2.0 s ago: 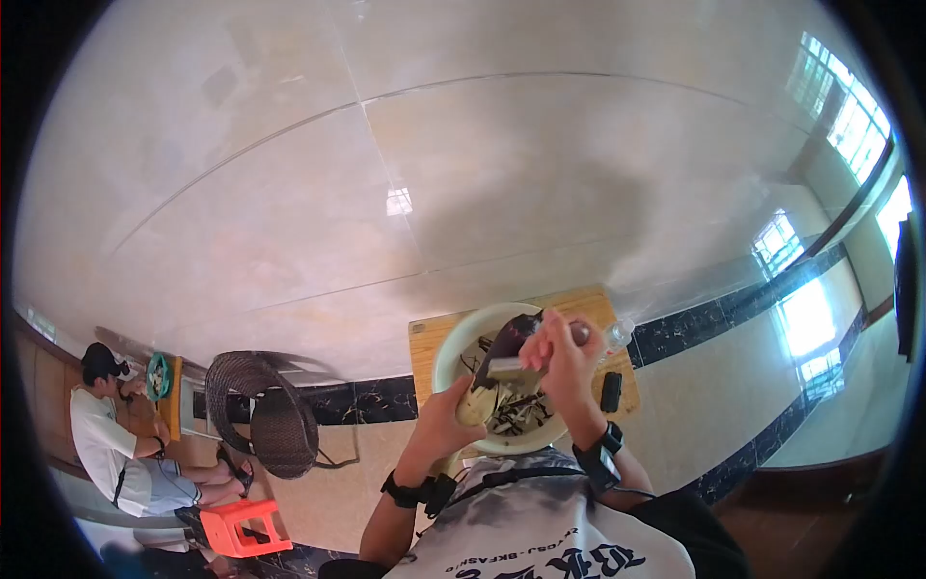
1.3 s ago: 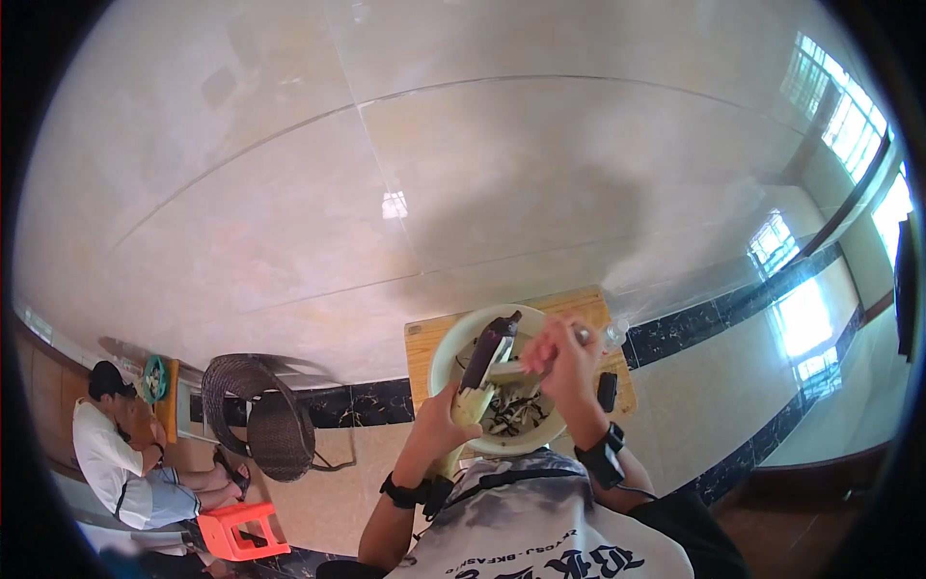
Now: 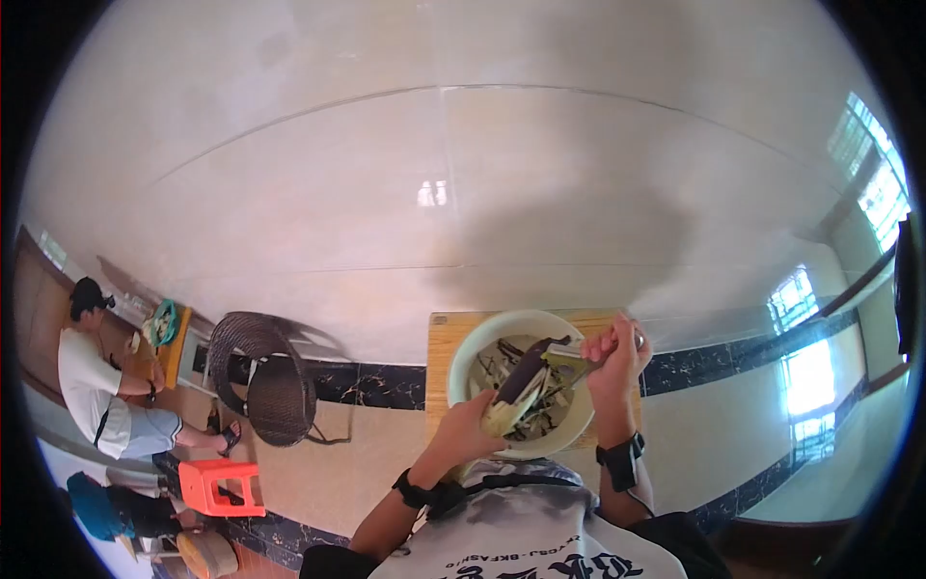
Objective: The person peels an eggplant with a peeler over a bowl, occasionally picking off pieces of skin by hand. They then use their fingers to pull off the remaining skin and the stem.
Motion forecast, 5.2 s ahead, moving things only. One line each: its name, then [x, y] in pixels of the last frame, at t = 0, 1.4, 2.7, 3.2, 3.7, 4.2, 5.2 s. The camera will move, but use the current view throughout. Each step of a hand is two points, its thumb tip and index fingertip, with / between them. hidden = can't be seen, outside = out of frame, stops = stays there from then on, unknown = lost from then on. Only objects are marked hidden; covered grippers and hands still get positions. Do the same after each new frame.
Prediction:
partly peeled purple eggplant: [506, 404] [511, 392] [510, 392] [506, 391] [487, 380] [505, 378] [497, 372]
metal vegetable peeler: [573, 363] [536, 387] [536, 388] [585, 362] [565, 368] [561, 377] [562, 355]
left hand: [505, 444]/[494, 394] [508, 434]/[499, 384] [504, 437]/[499, 384] [507, 436]/[490, 386] [508, 415]/[498, 374] [517, 420]/[521, 381] [512, 408]/[516, 362]
right hand: [621, 314]/[618, 340] [577, 332]/[582, 355] [583, 334]/[586, 359] [639, 314]/[636, 341] [598, 328]/[594, 335] [596, 339]/[594, 347] [536, 357]/[534, 355]

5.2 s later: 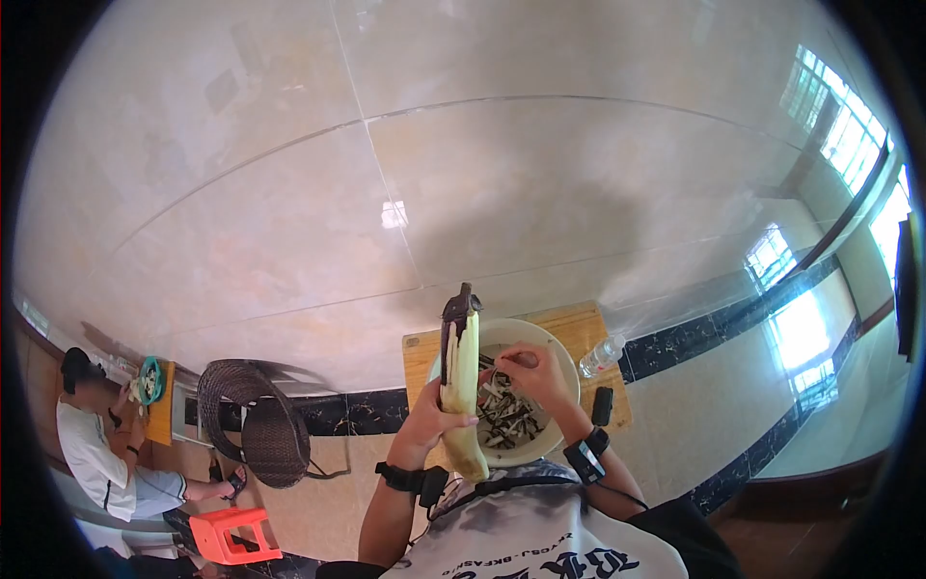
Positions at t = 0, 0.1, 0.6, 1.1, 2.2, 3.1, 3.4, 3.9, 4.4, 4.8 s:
partly peeled purple eggplant: [460, 386] [456, 386] [474, 386] [483, 382] [490, 395] [487, 396] [490, 403] [485, 407] [487, 406] [484, 375]
metal vegetable peeler: [524, 360] [528, 358] [513, 358] [540, 340] [540, 360] [519, 379] [542, 356] [512, 389] [557, 356] [524, 390]
left hand: [479, 419]/[478, 374] [476, 418]/[474, 373] [490, 420]/[476, 378] [491, 426]/[483, 388] [494, 437]/[476, 395] [495, 447]/[485, 392] [491, 458]/[487, 403] [488, 458]/[486, 396] [490, 462]/[482, 405] [500, 420]/[490, 375]
right hand: [498, 366]/[497, 364] [509, 361]/[506, 358] [486, 363]/[484, 346] [520, 330]/[515, 320] [582, 305]/[588, 331] [552, 319]/[564, 346] [583, 292]/[588, 320] [545, 324]/[560, 352] [613, 288]/[615, 319] [493, 355]/[486, 345]

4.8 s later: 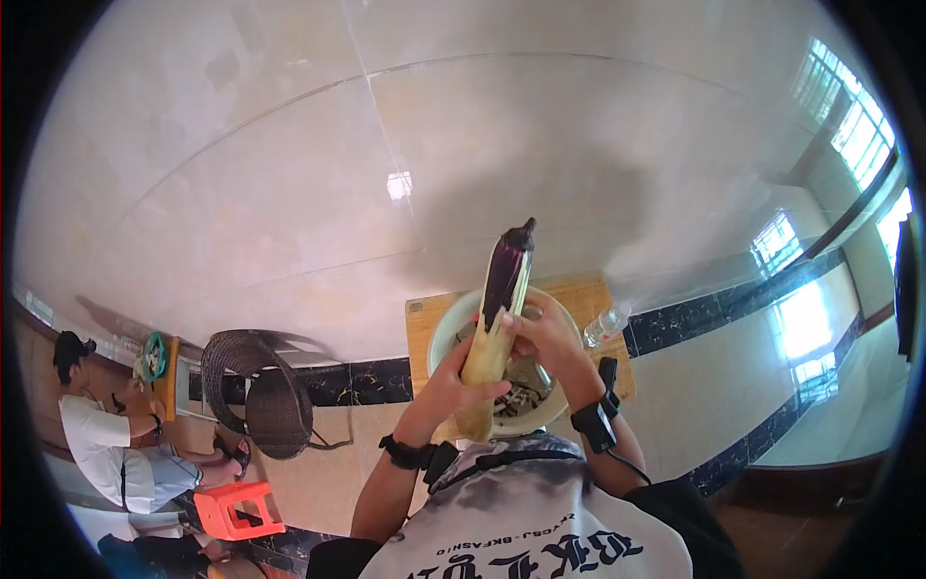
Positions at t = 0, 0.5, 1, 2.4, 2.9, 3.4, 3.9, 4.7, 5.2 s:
partly peeled purple eggplant: [492, 339] [531, 313] [543, 316] [494, 339] [506, 338] [503, 336] [500, 338] [489, 338] [480, 339]
metal vegetable peeler: [534, 355] [566, 345] [573, 346] [567, 342] [559, 344] [554, 343] [554, 342] [550, 326] [536, 334]
left hand: [508, 386]/[499, 338] [481, 349]/[479, 339] [489, 346]/[483, 330] [505, 383]/[510, 341] [513, 388]/[518, 352] [510, 388]/[518, 351] [505, 389]/[514, 353] [495, 381]/[505, 340] [487, 378]/[496, 339]
right hand: [502, 317]/[495, 307] [535, 309]/[534, 292] [542, 315]/[545, 300] [590, 277]/[584, 281] [578, 276]/[576, 283] [577, 278]/[576, 284] [581, 278]/[579, 284] [528, 329]/[529, 315] [517, 343]/[518, 336]

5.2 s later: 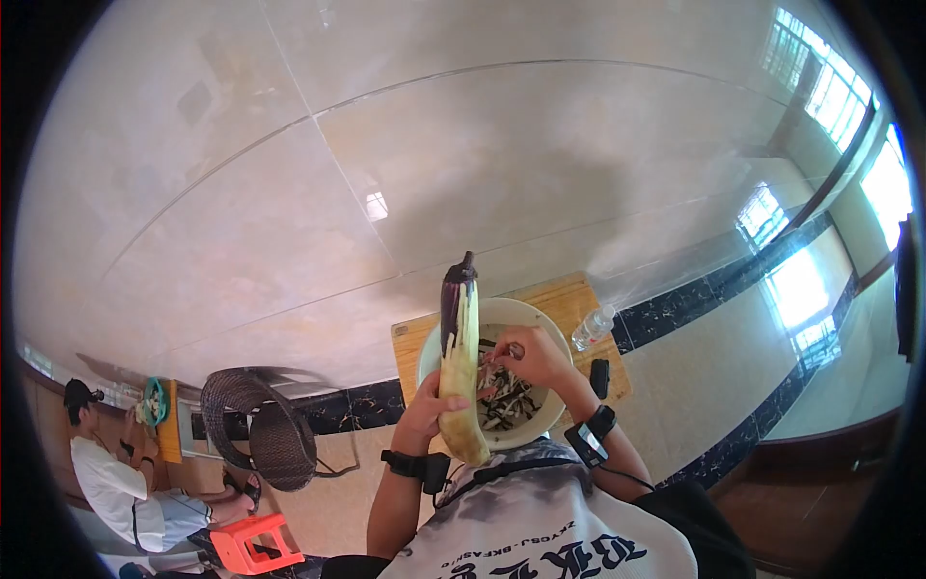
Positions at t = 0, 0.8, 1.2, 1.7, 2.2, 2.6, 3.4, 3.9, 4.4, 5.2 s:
partly peeled purple eggplant: [459, 362] [468, 359] [467, 365] [458, 364] [471, 379] [471, 380] [470, 385] [470, 383] [473, 397] [465, 395]
metal vegetable peeler: [515, 350] [497, 356] [520, 343] [532, 334] [511, 375] [489, 371] [495, 377] [486, 377] [534, 323] [488, 382]
left hand: [468, 401]/[475, 359] [470, 404]/[479, 365] [472, 410]/[482, 370] [474, 394]/[467, 360] [492, 413]/[487, 375] [486, 419]/[484, 377] [484, 426]/[482, 382] [479, 427]/[474, 373] [480, 441]/[477, 393] [480, 432]/[480, 388]
right hand: [496, 361]/[497, 354] [484, 359]/[486, 352] [514, 348]/[512, 342] [510, 334]/[518, 338] [514, 297]/[524, 328] [518, 299]/[524, 332] [530, 300]/[536, 332] [527, 306]/[529, 341] [592, 253]/[587, 288] [523, 308]/[529, 341]

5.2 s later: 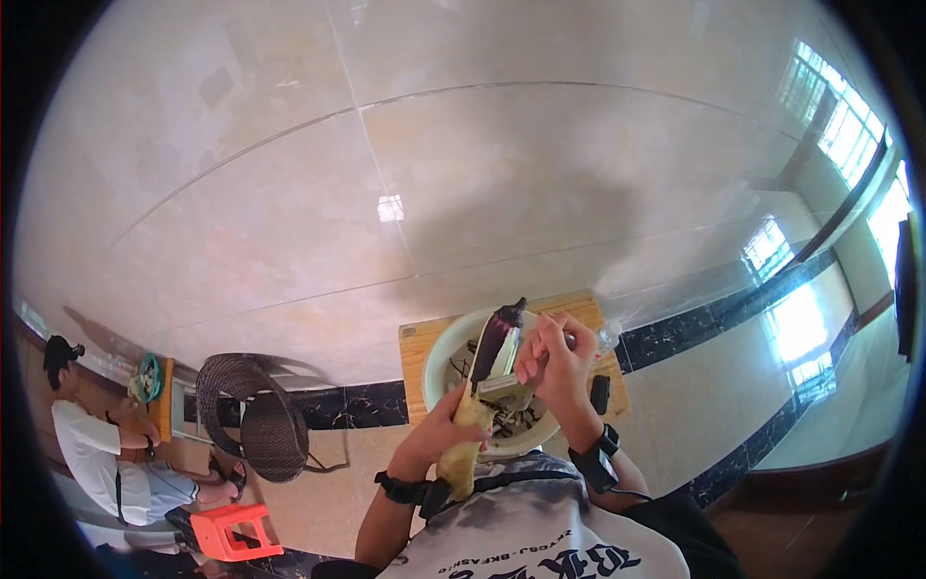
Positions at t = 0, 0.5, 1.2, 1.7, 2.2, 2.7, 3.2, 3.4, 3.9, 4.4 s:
partly peeled purple eggplant: [477, 397] [484, 400] [484, 398] [482, 396] [477, 394] [468, 388] [477, 404] [480, 403] [470, 383] [475, 373]
metal vegetable peeler: [506, 384] [545, 359] [553, 328] [510, 382] [559, 324] [540, 357] [527, 365] [544, 338] [535, 332] [526, 332]
left hand: [490, 433]/[492, 391] [491, 440]/[489, 390] [486, 446]/[487, 390] [489, 448]/[492, 382] [474, 449]/[476, 385] [472, 434]/[471, 377] [484, 439]/[482, 380] [478, 446]/[480, 389] [485, 416]/[468, 359] [484, 427]/[476, 381]
right hand: [546, 315]/[549, 347] [600, 290]/[599, 321] [612, 262]/[609, 292] [551, 308]/[555, 338] [627, 264]/[620, 291] [599, 287]/[596, 314] [581, 280]/[582, 315] [607, 262]/[605, 294] [507, 318]/[516, 310] [494, 330]/[491, 316]

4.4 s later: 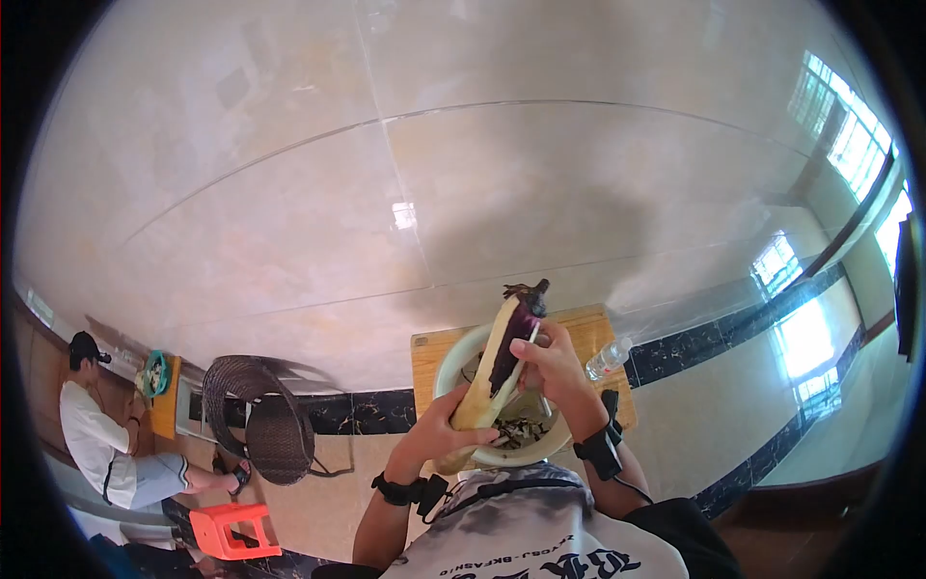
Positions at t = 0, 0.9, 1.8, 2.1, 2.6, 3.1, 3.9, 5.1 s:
metal vegetable peeler: [540, 345] [526, 375] [511, 386] [534, 361] [522, 377] [505, 388] [567, 336] [528, 381]
right hand: [509, 343]/[506, 328] [557, 312]/[567, 333] [539, 323]/[552, 343] [574, 297]/[582, 321] [568, 310]/[579, 332] [532, 326]/[542, 342] [620, 272]/[621, 295] [565, 314]/[578, 335]

